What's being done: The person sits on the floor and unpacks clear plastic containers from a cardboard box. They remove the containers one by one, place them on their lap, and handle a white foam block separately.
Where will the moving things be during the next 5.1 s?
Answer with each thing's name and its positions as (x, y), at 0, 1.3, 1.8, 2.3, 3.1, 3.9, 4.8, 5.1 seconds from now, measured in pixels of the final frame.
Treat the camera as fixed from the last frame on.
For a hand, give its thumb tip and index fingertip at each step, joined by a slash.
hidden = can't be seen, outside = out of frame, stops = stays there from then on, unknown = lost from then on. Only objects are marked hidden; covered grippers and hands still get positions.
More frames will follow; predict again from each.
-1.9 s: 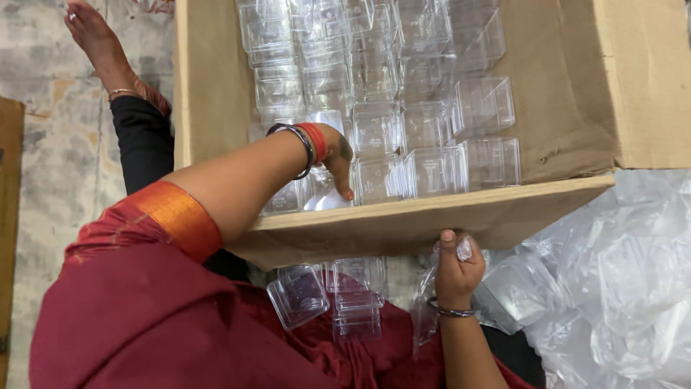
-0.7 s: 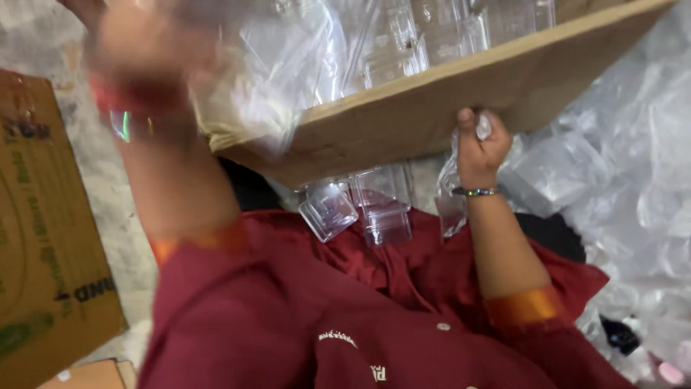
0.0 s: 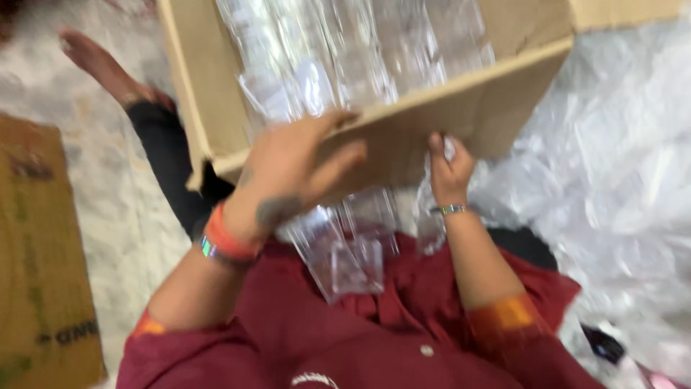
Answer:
clear plastic container: (376, 122) (376, 122) (430, 107) (407, 92) (385, 255) stops
crumpled clear plastic bag: (430, 205) (428, 202) (424, 205) (427, 213) (429, 200) (440, 177) (429, 201) (431, 206)
left hand: (346, 162)/(340, 124) (391, 69)/(382, 36) (426, 95)/(405, 86) (327, 151)/outside (310, 69)/(298, 39) (326, 77)/(295, 64) (349, 122)/(339, 96) (360, 131)/(352, 105)
right hand: (435, 139)/(435, 141) (431, 154)/(430, 171) (431, 156)/(431, 172) (431, 148)/(434, 164) (433, 139)/(434, 151) (449, 136)/(443, 140) (442, 137)/(443, 149) (442, 140)/(441, 153)

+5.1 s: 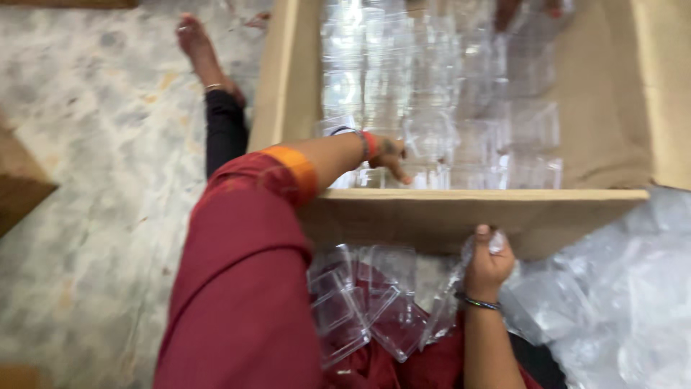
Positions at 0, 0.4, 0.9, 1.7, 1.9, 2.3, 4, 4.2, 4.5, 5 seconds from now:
clear plastic container: hidden hidden (384, 98) (392, 89) (400, 84) hidden hidden hidden hidden hidden
crumpled clear plastic bag: (453, 286) (452, 288) (452, 290) (453, 291) (450, 288) (455, 284) hidden (469, 271) (473, 269) (471, 279)
empty open cardboard box: hidden hidden (104, 216) (104, 216) (104, 216) (104, 216) outside outside outside outside
left hand: (405, 188)/(403, 160) (402, 159)/(396, 159) (392, 79)/(375, 91) (396, 67)/(376, 73) (404, 78)/(371, 64) (401, 46)/outside outside/(131, 374) (182, 368)/(181, 333) (195, 271)/(194, 246) (173, 191)/(169, 157)

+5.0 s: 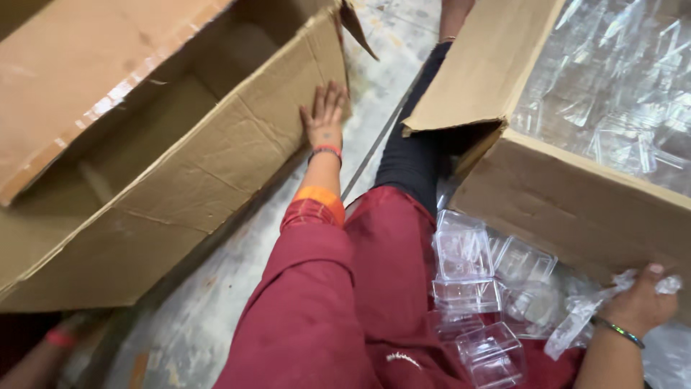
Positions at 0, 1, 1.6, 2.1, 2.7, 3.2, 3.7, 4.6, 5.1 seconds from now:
crumpled clear plastic bag: (588, 308) (589, 293) (558, 310) (549, 297) (542, 296) (548, 305) (499, 314) (495, 311) (486, 313)
empty open cardboard box: (157, 140) (422, 166) stops
left hand: (332, 108)/(348, 75) (468, 247)/(465, 212) (532, 229)/(519, 237) (543, 289)/(540, 244) (529, 251)/(522, 249) (521, 260)/(515, 260) (452, 270)/(449, 272) (469, 254)/(476, 231) (477, 264)/(484, 259)
right hand: (651, 266)/(656, 259) (624, 277)/(627, 259) (668, 291)/(641, 277) (541, 287)/(537, 279) (551, 293)/(543, 275) (575, 279)/(564, 270) (520, 308)/(512, 289) (548, 314)/(547, 298) (504, 316)/(495, 279)

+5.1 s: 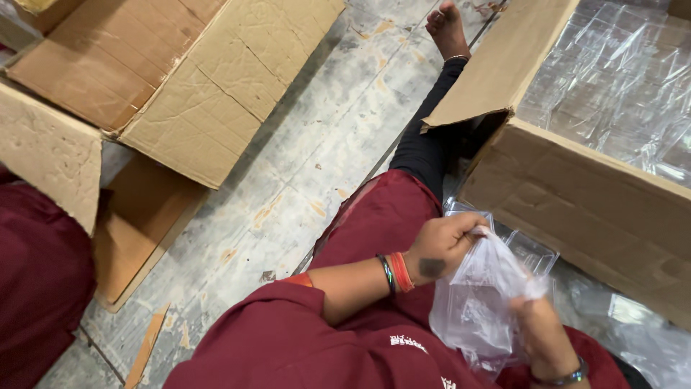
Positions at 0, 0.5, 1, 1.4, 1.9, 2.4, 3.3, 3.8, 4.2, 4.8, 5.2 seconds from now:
thin clear plastic bag: hidden hidden hidden (506, 352) (499, 366) (493, 377) (474, 369) outside (459, 361) (499, 336) outside
left hand: (478, 236)/(485, 233) (471, 241)/(463, 201) (465, 241)/(455, 203) (491, 344)/(507, 309) (492, 357)/(496, 344) (503, 351)/(502, 330) (467, 300)/(469, 311) (467, 331)/(466, 338) (460, 293)/(462, 307) (456, 311)/(459, 305) (520, 347)/(537, 336)
right hand: (504, 301)/(498, 269) outside unknown

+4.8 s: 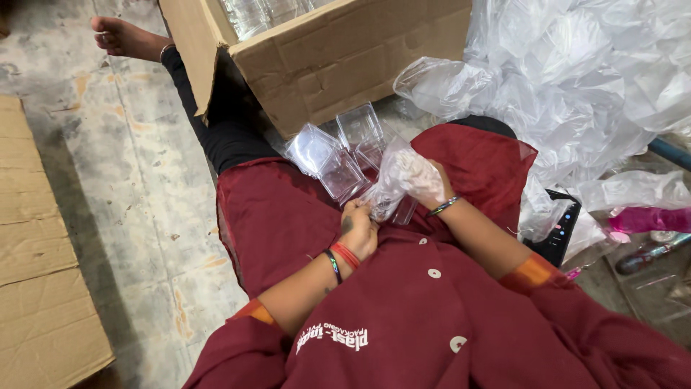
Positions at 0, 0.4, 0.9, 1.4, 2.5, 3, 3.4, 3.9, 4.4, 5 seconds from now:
thin clear plastic bag: (399, 182) (446, 197) (482, 210) (453, 210) hidden hidden hidden hidden hidden hidden
black smartphone: (557, 227) (557, 227) (557, 227) (557, 227) (557, 227) (557, 227) (557, 227) (538, 228) (524, 248) (563, 251)
translucent white plastic bag: hidden hidden hidden hidden hidden hidden hidden (622, 202) (622, 202) (565, 189)
clear square plastic container: hidden hidden hidden hidden hidden (354, 183) (368, 197) (363, 188) stops
left hand: (370, 200)/(367, 195) (412, 173)/(411, 156) (451, 171)/(457, 162) (433, 163)/(436, 164) (395, 186)/(385, 156) (381, 203)/(366, 159) (370, 204)/(351, 176) (351, 177)/(330, 149) (531, 226)/(569, 208) (519, 228)/(538, 200)
right hand: (397, 177)/(397, 165) (481, 179)/(478, 160) (503, 193)/(502, 177) (486, 199)/(474, 189) (466, 158)/(485, 120) (425, 227)/(434, 204) (431, 227)/(441, 204) (527, 239)/(575, 230) (508, 269)/(545, 243) (523, 274)/(585, 261)

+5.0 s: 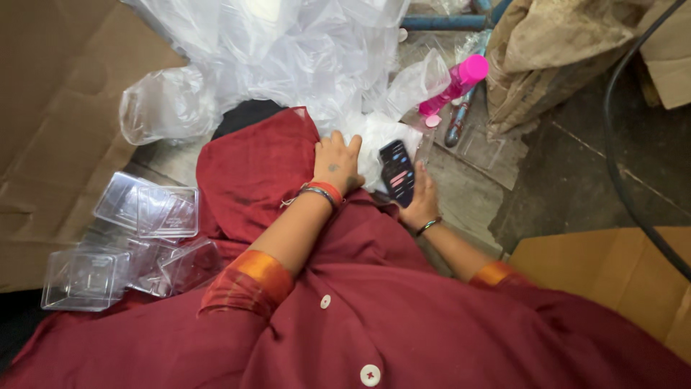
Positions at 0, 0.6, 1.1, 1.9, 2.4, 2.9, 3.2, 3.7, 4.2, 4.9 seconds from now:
black smartphone: (398, 173) (439, 158) (440, 174) (424, 192) stops
white plastic-wrapped block: (380, 143) (380, 143) (380, 143) (378, 152) (355, 143) (270, 198) (271, 198) stops
translucent white plastic bag: (351, 140) (256, 55) (279, 71) (279, 71) hidden hidden hidden hidden hidden hidden
left hand: (358, 176)/(354, 142) (272, 80)/(222, 55) (284, 108)/(249, 63) (284, 113)/(256, 77) (310, 186)/(297, 157) (244, 247)/(239, 240) (260, 244)/(258, 230) (251, 241)/(234, 222) (276, 240)/(259, 224) (289, 230)/(272, 218)
right hand: (392, 201)/(421, 162) (423, 182)/(467, 157) (416, 181)/(458, 163) (405, 146)/(415, 127) (428, 103)/(442, 74) (301, 197)/(311, 142) (307, 194)/(316, 141) (307, 193)/(315, 142) (326, 174)/(318, 130) (329, 169)/(319, 129)

